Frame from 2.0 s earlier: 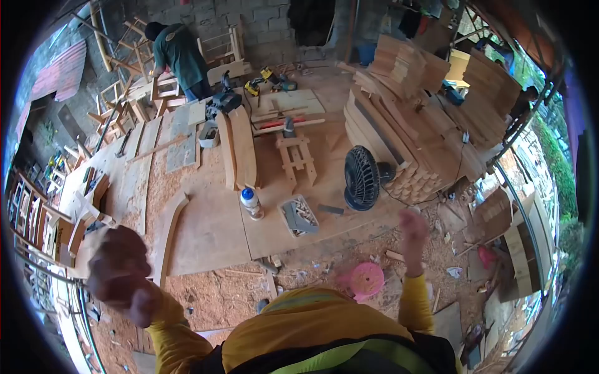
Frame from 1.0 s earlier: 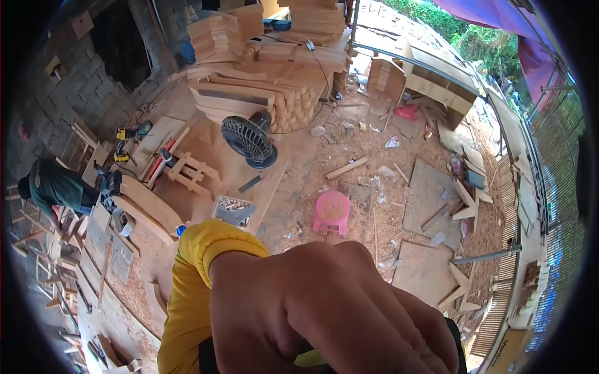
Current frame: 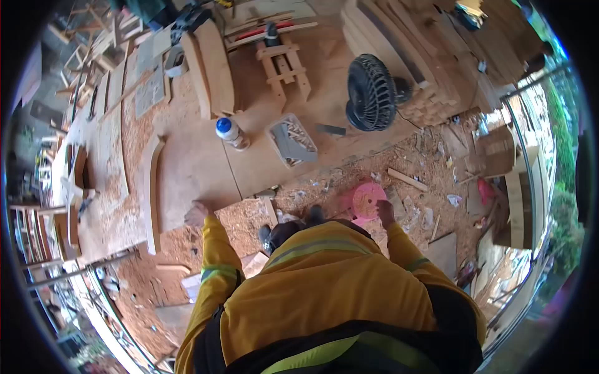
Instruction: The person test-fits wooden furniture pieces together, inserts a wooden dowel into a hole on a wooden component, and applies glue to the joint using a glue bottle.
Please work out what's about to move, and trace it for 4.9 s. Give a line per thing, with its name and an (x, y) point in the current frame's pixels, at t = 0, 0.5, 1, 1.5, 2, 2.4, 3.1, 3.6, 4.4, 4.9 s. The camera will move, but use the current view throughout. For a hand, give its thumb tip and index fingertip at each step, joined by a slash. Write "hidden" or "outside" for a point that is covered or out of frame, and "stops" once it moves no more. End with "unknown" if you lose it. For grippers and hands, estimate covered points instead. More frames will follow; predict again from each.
curved wooden furniture leg: (150, 192) (150, 192) (150, 192) (150, 192) (150, 192) (150, 192) (150, 192) (150, 192) (150, 192) (153, 159)
left hand: (193, 200)/(186, 216) (192, 201)/(185, 217) (191, 198)/(185, 215) (199, 203)/(188, 217) (192, 199)/(185, 217) (193, 199)/(186, 216) (206, 202)/(189, 214) (86, 270)/(91, 264) (116, 183)/(116, 167) (155, 160)/(145, 158)
right hand: (375, 207)/(374, 203) (373, 130)/(372, 134) (369, 127)/(369, 132) (370, 129)/(369, 133) (369, 130)/(368, 135) (369, 128)/(369, 133) (370, 136)/(371, 143) (202, 205)/(198, 198) (283, 118)/(281, 112) (293, 128)/(293, 121)

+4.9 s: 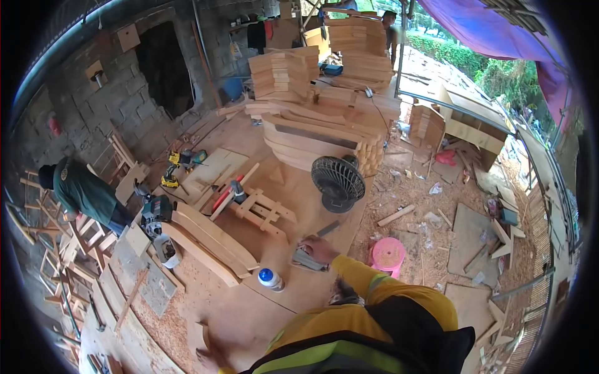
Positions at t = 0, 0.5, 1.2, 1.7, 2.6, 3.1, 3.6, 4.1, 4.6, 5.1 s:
curved wooden furniture leg: (206, 344) (206, 346) (208, 350) (233, 368) outside stops
small wooden dowel: hidden hidden hidden (319, 263) (266, 329) hidden hidden hidden (274, 322) (269, 326)
left hand: (209, 344)/(197, 347) (208, 345)/(195, 348) (210, 347)/(196, 351) (238, 351)/(225, 352) outside outside outside outside (223, 362)/(220, 357) outside
right hand: (306, 248)/(301, 244) (305, 249)/(301, 243) (308, 247)/(304, 241) (320, 263)/(318, 258) (268, 323)/(266, 322) (266, 319)/(264, 318) (264, 320)/(263, 319) (264, 322)/(262, 321) (278, 318)/(276, 318) (271, 322)/(272, 324)

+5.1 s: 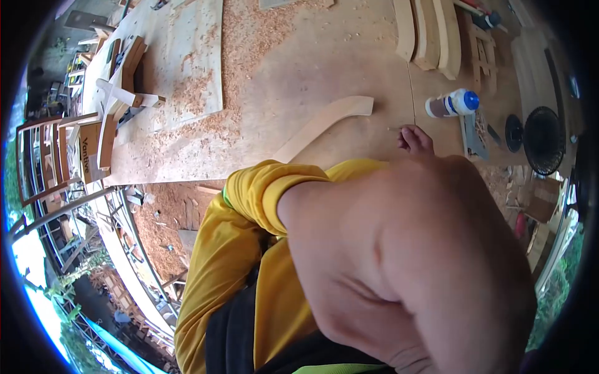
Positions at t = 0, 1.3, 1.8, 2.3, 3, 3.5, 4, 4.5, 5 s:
small wooden dowel: (395, 129) (389, 109) (388, 99) (385, 97) (382, 94) (382, 94) (387, 96) (383, 93) (381, 93)
left hand: (471, 369)/(509, 352) (366, 120)/(366, 94) (378, 109)/(378, 87) (370, 102)/(370, 79) (369, 102)/(369, 79) (369, 102)/(369, 79) (368, 102)/(368, 80) (368, 102)/(368, 79) (377, 101)/(373, 79)
right hand: (405, 129)/(398, 130) (397, 111)/(393, 108) (389, 102)/(385, 100) (389, 98)/(389, 96) (385, 96)/(384, 90) (387, 97)/(386, 94) (393, 99)/(390, 96) (384, 98)/(384, 92) (384, 98)/(382, 95)

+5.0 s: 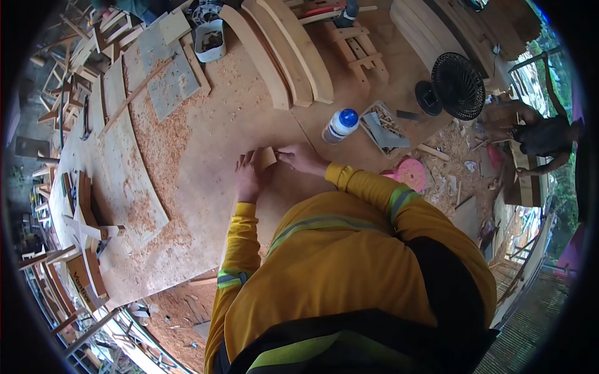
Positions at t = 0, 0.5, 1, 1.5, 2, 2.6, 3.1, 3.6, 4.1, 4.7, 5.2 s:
curved wooden furniture leg: (234, 206) (218, 198) (201, 217) (194, 257) (181, 269) (173, 272) (167, 273) (166, 269) (165, 270) (166, 266) (158, 267)
curved wooden furniture leg: (304, 47) (304, 47) (303, 44) (296, 27) (318, 191) (304, 173) (306, 167) (309, 172) (308, 170) (305, 171) (302, 174)
small wooden dowel: (277, 153) (260, 148) (242, 144) (231, 168) (231, 179) (229, 178) (226, 180) (226, 180) (225, 180) (226, 177) (222, 179)
left hand: (274, 164)/(262, 148) (254, 157)/(241, 146) (242, 159)/(229, 146) (229, 183)/(216, 167) (227, 192)/(215, 176) (225, 192)/(215, 177) (215, 194)/(212, 176) (215, 194)/(211, 177) (216, 195)/(209, 176) stops
right hand: (279, 157)/(279, 153) (309, 193)/(300, 183) (294, 56)/(307, 35) (296, 39)/(293, 46) (322, 204)/(319, 177) (310, 191)/(309, 163) (315, 187)/(313, 160) (315, 189)/(313, 162) (317, 189)/(312, 163) (314, 190)/(311, 163) (309, 191)/(304, 166)

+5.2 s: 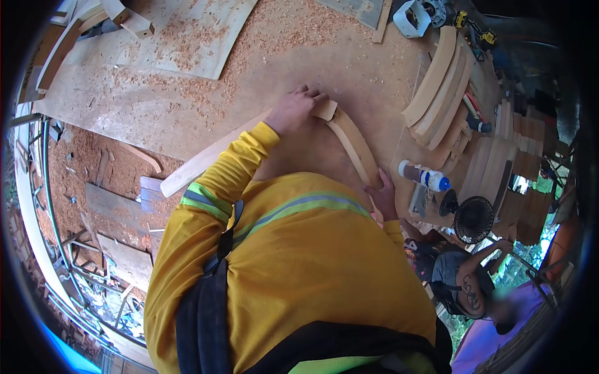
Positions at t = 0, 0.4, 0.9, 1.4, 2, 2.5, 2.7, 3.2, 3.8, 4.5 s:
curved wooden furniture leg: (230, 140) (232, 137) (232, 139) (232, 141) (252, 137) (314, 144) (326, 148) stops
curved wooden furniture leg: (369, 171) (371, 169) (371, 168) (373, 166) (389, 184) (404, 183) (401, 172) (340, 137) (308, 144) (340, 196)
small wooden dowel: (335, 114) (336, 113) (333, 109) hidden hidden hidden hidden (357, 129) (380, 148) (413, 216)
left hand: (316, 121)/(325, 95) (323, 122)/(325, 94) (311, 117)/(322, 91) (305, 110)/(321, 91) (316, 126)/(330, 103) (343, 132)/(357, 111) (355, 143)/(374, 114) (359, 147)/(359, 124) (325, 152)/(329, 133) (339, 212)/(350, 183)
right hand: (364, 188)/(377, 169) (366, 189)/(377, 169) (367, 187)/(382, 168) (375, 194)/(378, 171) (383, 212)/(383, 180) (394, 200)/(403, 166) (390, 193)/(401, 159) (357, 137)/(357, 123) (383, 156)/(384, 148) (416, 227)/(418, 220)

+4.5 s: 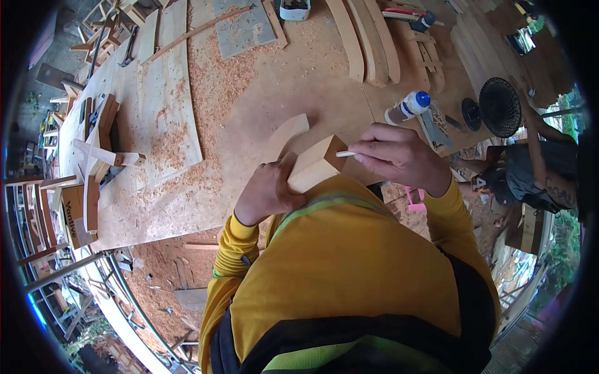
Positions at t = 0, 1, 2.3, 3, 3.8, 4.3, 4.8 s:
curved wooden furniture leg: (276, 145) (276, 145) (276, 145) (276, 145) (276, 145) (288, 145) (316, 155)
curved wooden furniture leg: (295, 182) (359, 189) (361, 205) (375, 186) (376, 72) (424, 129) (433, 134)
small wooden dowel: (346, 153) (428, 151) (432, 176) (443, 172) (391, 122) (358, 96) (363, 104)
left hand: (303, 194)/(296, 167) (381, 213)/(377, 183) (381, 220)/(376, 199) (380, 195)/(379, 169) (369, 103)/(329, 43) (312, 132)/(304, 107) (342, 130)/(334, 99)
right hand: (362, 160)/(355, 152) (437, 153)/(438, 146) (434, 180)/(442, 172) (445, 177)/(449, 172) (372, 103)/(366, 50) (425, 143)/(415, 113) (433, 150)/(420, 120)

